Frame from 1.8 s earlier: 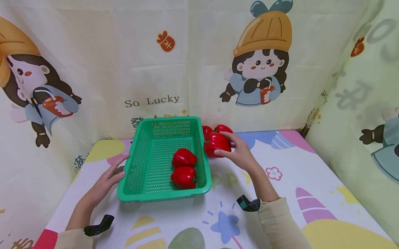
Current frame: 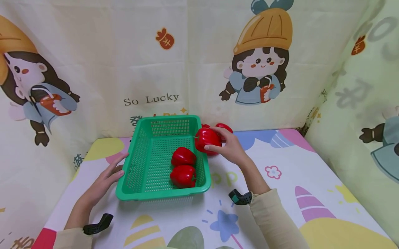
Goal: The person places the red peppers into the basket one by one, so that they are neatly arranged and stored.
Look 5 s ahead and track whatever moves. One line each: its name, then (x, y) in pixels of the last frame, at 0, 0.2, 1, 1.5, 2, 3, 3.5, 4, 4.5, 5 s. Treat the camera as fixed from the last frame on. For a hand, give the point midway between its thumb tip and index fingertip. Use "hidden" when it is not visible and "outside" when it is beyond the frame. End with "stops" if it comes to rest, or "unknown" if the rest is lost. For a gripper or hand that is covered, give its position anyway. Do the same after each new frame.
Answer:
red bell pepper: (208, 140) (205, 140) (200, 140) (198, 141) (197, 140) (194, 139) (194, 140) (192, 139) (191, 138) (188, 138)
right hand: (207, 138) (205, 138) (200, 139) (198, 139) (197, 138) (192, 137) (191, 137) (190, 137) (188, 137) (186, 136)

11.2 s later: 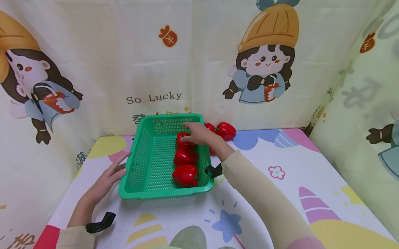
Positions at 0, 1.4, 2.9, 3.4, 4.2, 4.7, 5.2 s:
right hand: (181, 133) (190, 131) (203, 131) (207, 131) (210, 132) (211, 132) (215, 134)

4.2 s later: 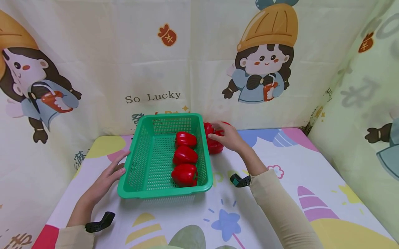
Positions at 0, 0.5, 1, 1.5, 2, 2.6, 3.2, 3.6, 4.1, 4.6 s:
right hand: (209, 131) (211, 132) (214, 134) (216, 135) (217, 137) (217, 138) (216, 141) stops

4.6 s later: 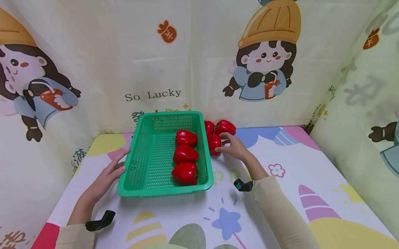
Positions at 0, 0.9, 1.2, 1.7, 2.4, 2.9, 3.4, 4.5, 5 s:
red bell pepper: (214, 145) (215, 145) (216, 145) (216, 144) (219, 143) (220, 142) (220, 140) stops
right hand: (217, 143) (217, 143) (218, 142) (219, 141) (224, 139) (227, 139) (227, 138) stops

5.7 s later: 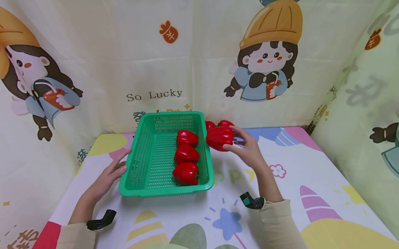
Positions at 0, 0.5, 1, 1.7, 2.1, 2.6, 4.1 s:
red bell pepper: (220, 138) (217, 138) (215, 138) (210, 139) (205, 140) (199, 141) (182, 151)
right hand: (227, 136) (225, 137) (222, 136) (216, 137) (211, 137) (205, 139) (186, 148)

